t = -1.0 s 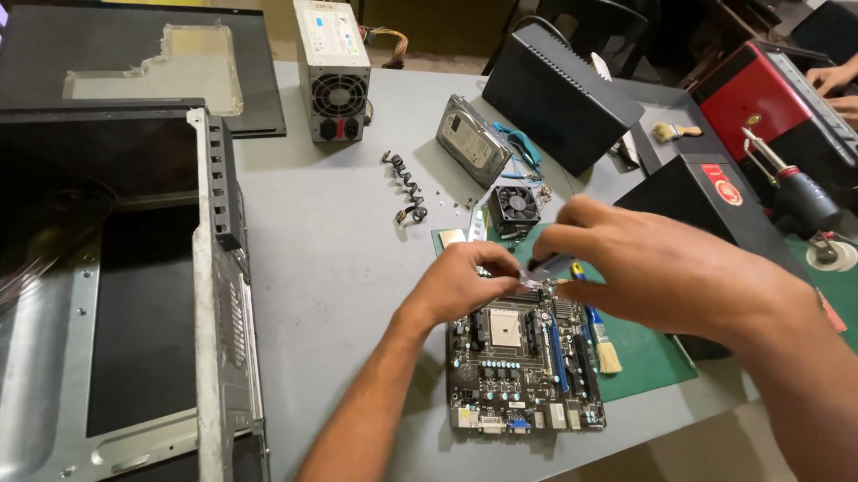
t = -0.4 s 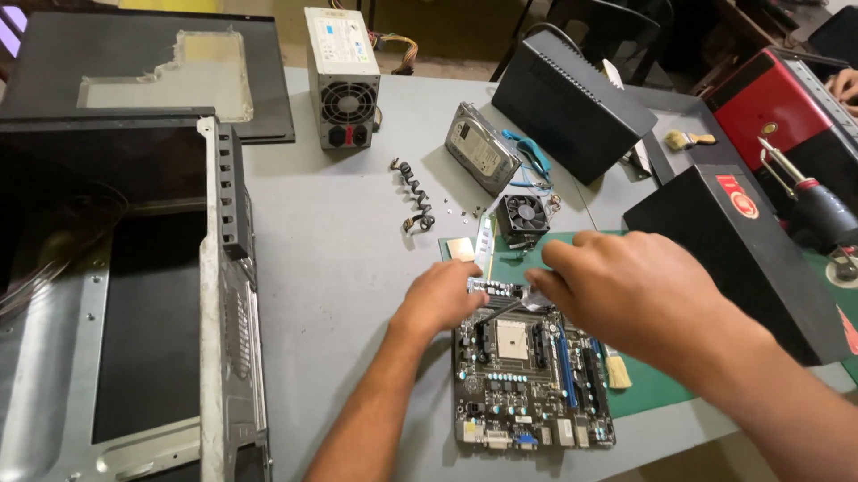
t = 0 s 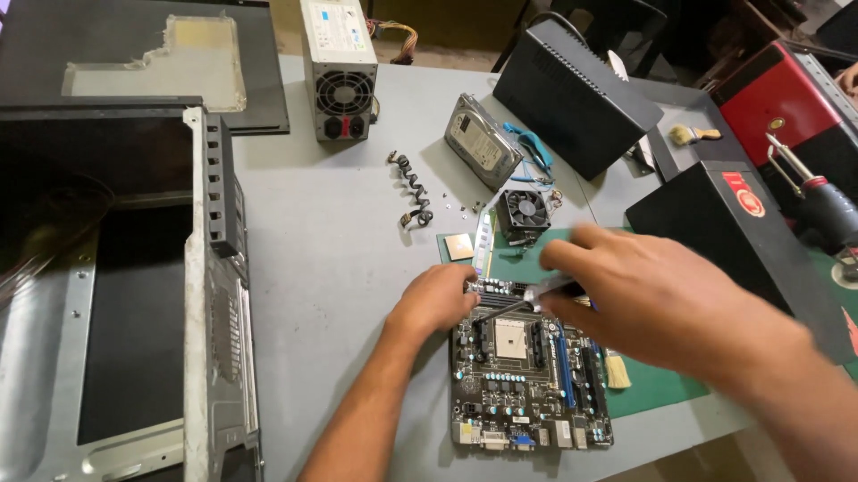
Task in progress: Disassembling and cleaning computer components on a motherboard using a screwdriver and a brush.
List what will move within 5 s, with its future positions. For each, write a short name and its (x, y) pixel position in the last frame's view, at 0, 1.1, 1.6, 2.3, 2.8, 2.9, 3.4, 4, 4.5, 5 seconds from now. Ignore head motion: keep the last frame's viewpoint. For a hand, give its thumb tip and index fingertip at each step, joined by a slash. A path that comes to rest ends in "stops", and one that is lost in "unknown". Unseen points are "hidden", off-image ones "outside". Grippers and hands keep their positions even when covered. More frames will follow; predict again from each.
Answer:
screwdriver with black and clear handle: (536, 293) (534, 285) (627, 291) (634, 313) (646, 314) (649, 314) (640, 315) (627, 311) (615, 305) (660, 326)
left hand: (475, 297)/(474, 273) (481, 296)/(476, 281) (492, 312)/(478, 292) (497, 347)/(490, 289) stops
right hand: (543, 307)/(558, 277) (541, 288)/(555, 267) (662, 298)/(649, 271) (658, 316)/(650, 296) (677, 309)/(675, 298) (679, 310)/(679, 298) (661, 317)/(654, 298) (652, 319)/(636, 299) (617, 293)/(612, 254) (678, 306)/(696, 269)

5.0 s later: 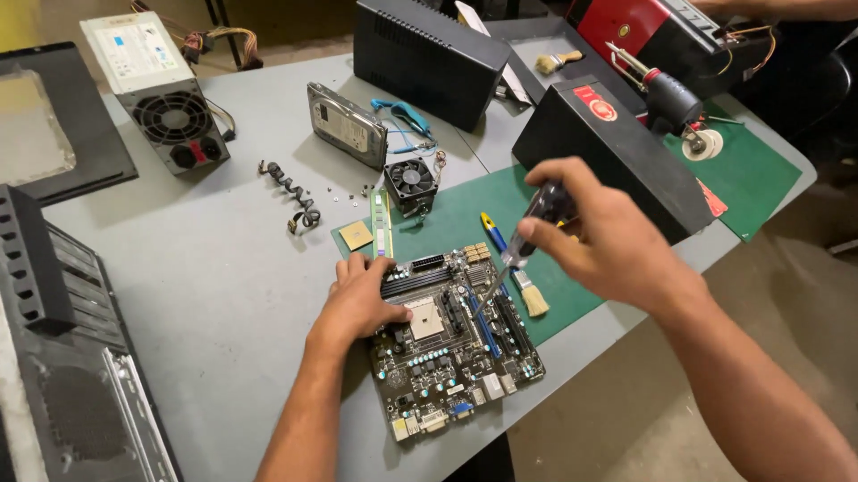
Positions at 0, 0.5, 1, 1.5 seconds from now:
screwdriver with black and clear handle: (516, 250) (512, 255) (516, 275) (500, 284)
right hand: (523, 227)/(531, 188) (520, 237)/(529, 205) (525, 285)/(531, 251) (514, 286)/(518, 279)

